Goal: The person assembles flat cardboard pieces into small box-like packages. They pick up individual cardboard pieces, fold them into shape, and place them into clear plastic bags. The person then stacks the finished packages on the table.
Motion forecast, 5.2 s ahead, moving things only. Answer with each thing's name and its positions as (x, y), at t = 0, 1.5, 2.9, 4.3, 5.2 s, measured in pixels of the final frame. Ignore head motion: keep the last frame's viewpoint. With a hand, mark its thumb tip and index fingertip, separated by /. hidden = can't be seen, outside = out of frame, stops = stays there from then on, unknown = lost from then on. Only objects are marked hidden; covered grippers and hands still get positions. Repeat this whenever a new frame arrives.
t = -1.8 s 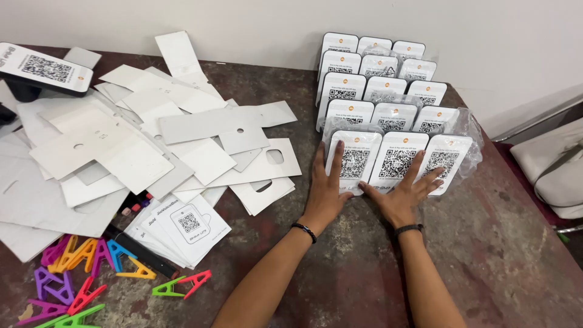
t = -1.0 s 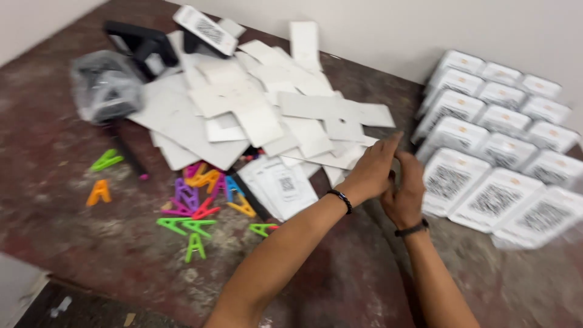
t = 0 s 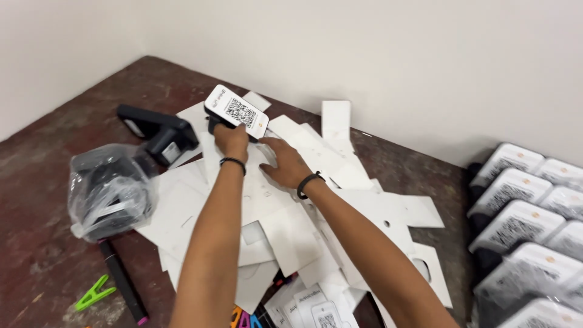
white QR code stand with black base: (235, 112) outside outside hidden outside
QR code stand in clear plastic bag: (111, 191) hidden hidden (73, 194) (479, 268)
left hand: (244, 122)/(233, 122) outside outside (96, 206)/(80, 213) (471, 327)/(426, 257)
right hand: (262, 165)/(263, 136) outside outside (118, 218)/(122, 191) (436, 277)/(456, 252)

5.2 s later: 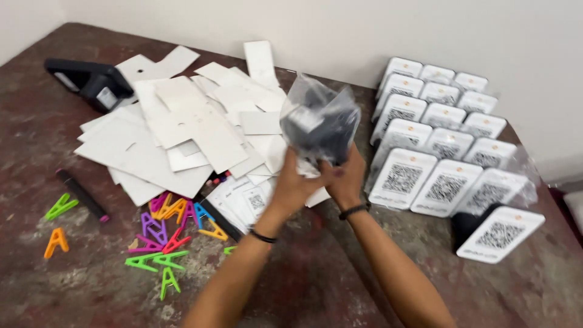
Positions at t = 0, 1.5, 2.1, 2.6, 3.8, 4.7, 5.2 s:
QR code stand in clear plastic bag: (321, 123) (445, 237) (449, 228) stops
white QR code stand with black base: (91, 82) (91, 82) (91, 82) (91, 82) (91, 82) (121, 68) (307, 127)
left hand: (334, 176)/(309, 141) (424, 250)/(418, 224) (425, 238)/(415, 217) (430, 247)/(417, 219) (234, 151)/(234, 140) (118, 71)/(119, 74) (300, 137)/(289, 123)
right hand: (322, 159)/(334, 140) (457, 224)/(459, 206) (510, 221)/(533, 196) (492, 257)/(524, 234) (233, 146)/(226, 136) (166, 98)/(167, 94) (324, 130)/(310, 145)

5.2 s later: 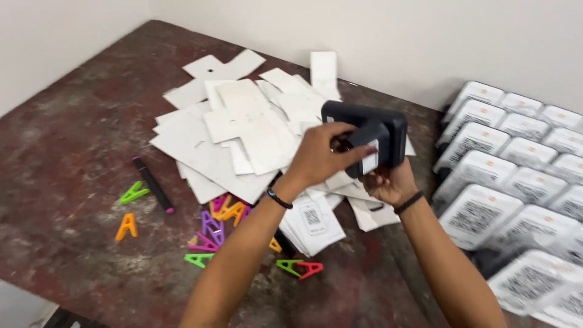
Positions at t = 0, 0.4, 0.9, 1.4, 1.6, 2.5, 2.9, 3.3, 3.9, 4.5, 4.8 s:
white QR code stand with black base: (366, 137) (417, 193) (436, 192) (449, 195) (448, 196) (449, 199) (450, 199) (449, 199) (452, 200) (431, 227) (459, 252)
left hand: (371, 153)/(356, 134) (430, 186)/(410, 177) (443, 206)/(446, 181) (445, 221)/(460, 187) (439, 223)/(460, 188) (439, 231)/(463, 194) (439, 233)/(466, 196) (438, 233)/(466, 196) (422, 218)/(414, 175) (395, 225)/(390, 199) (427, 250)/(430, 229)
right hand: (385, 141)/(369, 157) (415, 191)/(387, 207) (424, 196)/(401, 191) (427, 203)/(404, 181) (428, 204)/(404, 187) (425, 198)/(398, 192) (421, 198)/(395, 192) (423, 198)/(397, 191) (443, 213)/(442, 168) (421, 246)/(433, 217) (446, 268)/(470, 252)

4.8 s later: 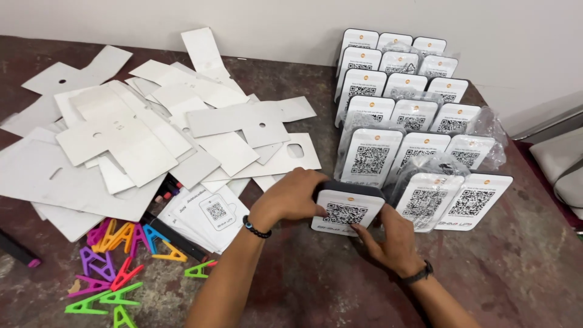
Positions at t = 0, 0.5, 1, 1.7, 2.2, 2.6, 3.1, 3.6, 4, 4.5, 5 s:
white QR code stand with black base: (473, 201) (473, 201) (473, 201) (473, 201) (473, 201) (473, 201) (476, 200) (475, 202) (460, 212) stops
white QR code stand with black base: (347, 210) (365, 202) (368, 199) (371, 199) (373, 199) (372, 198) (375, 200) (374, 200) (370, 205) stops
stack of printed QR leaflets: (208, 217) (208, 217) (208, 217) (208, 217) (208, 217) (208, 217) (208, 217) (208, 217) (208, 217) (208, 217) (190, 217)
left hand: (326, 216)/(327, 194) (346, 213)/(342, 190) (338, 224)/(336, 209) (340, 217)/(335, 206) (341, 223)/(336, 207) (341, 223)/(336, 205) (342, 224)/(339, 207) (341, 225)/(336, 209) (316, 200)/(318, 196) (251, 195)/(253, 182) (244, 192)/(235, 170)
right hand: (354, 225)/(370, 204) (353, 237)/(350, 229) (349, 229)/(348, 225) (370, 211)/(390, 181) (404, 221)/(410, 224) (403, 219)/(408, 222) (437, 227)/(471, 221) (430, 229)/(468, 220) (473, 225)/(472, 231) (264, 196)/(267, 186) (242, 169)/(252, 146)

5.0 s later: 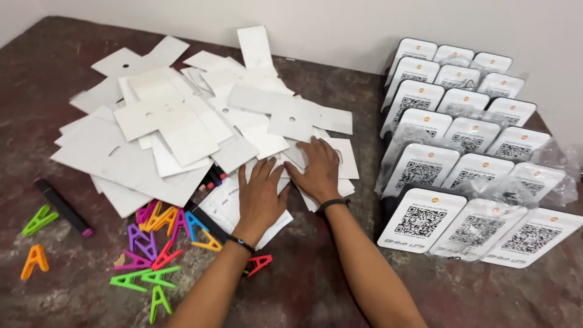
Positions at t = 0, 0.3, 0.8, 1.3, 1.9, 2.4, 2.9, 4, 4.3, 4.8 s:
T-shaped white cardboard piece with round hole: (291, 111) (282, 111) (250, 107) (243, 106) (237, 102) (254, 113) (317, 106) (219, 125) (132, 139) (137, 143)
T-shaped white cardboard piece with round hole: (235, 109) (227, 110) (197, 109) (183, 104) (154, 85) (154, 85) (154, 85) (154, 85) (154, 85) (141, 81)
rectangular white cardboard with slot and window: (314, 155) (293, 158) (259, 161) (241, 173) (213, 162) (230, 191) (235, 158) (165, 157) stops
pile of flat white cardboard pieces: (169, 118) (166, 120) (142, 113) (140, 107) (127, 103) stops
stack of printed QR leaflets: (239, 208) (245, 215) (218, 212) (197, 219) (192, 218) stops
left hand: (287, 189)/(281, 166) (270, 181)/(266, 163) (200, 169)/(205, 149) (210, 186)/(213, 152) (162, 156)/(162, 147) (196, 161)/(193, 157) (208, 146)/(196, 133) (186, 128)/(220, 121) (127, 153)/(148, 134) (160, 147)/(160, 138)
right hand: (286, 166)/(299, 144) (293, 164)/(299, 153) (271, 176)/(285, 154) (271, 180)/(273, 172) (260, 130)/(287, 106) (264, 160)/(279, 160) (319, 142)/(327, 129) (248, 125)/(243, 122) (205, 116)/(220, 111) (187, 123)/(215, 117)

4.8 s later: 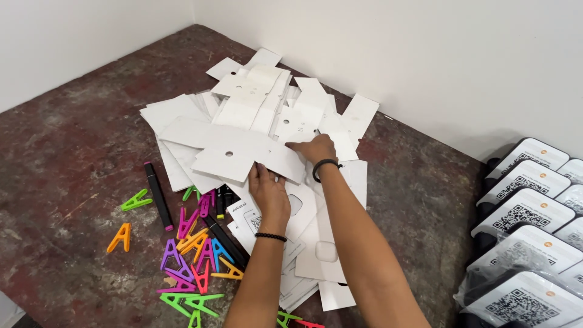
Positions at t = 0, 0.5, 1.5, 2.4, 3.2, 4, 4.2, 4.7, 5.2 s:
T-shaped white cardboard piece with round hole: (232, 148) (304, 163) (391, 172) (345, 165) (375, 186) (417, 184) (423, 173) (423, 163) (426, 162)
T-shaped white cardboard piece with round hole: (301, 120) (415, 123) (464, 203) (414, 196) (446, 222) (462, 200) (462, 180) (450, 163) (452, 163)
left hand: (260, 164)/(260, 154) (307, 181)/(301, 162) (379, 213)/(372, 180) (317, 172)/(322, 166) (361, 200)/(357, 176) (380, 198)/(393, 183) (391, 186)/(398, 171) (398, 184)/(399, 182) (400, 181)/(400, 159)
right hand: (286, 147)/(310, 148) (398, 149)/(405, 139) (394, 202)/(390, 194) (377, 212)/(384, 194) (371, 215)/(370, 199) (421, 213)/(426, 205) (417, 200)/(430, 192) (413, 188)/(430, 182) (418, 186)/(426, 179)

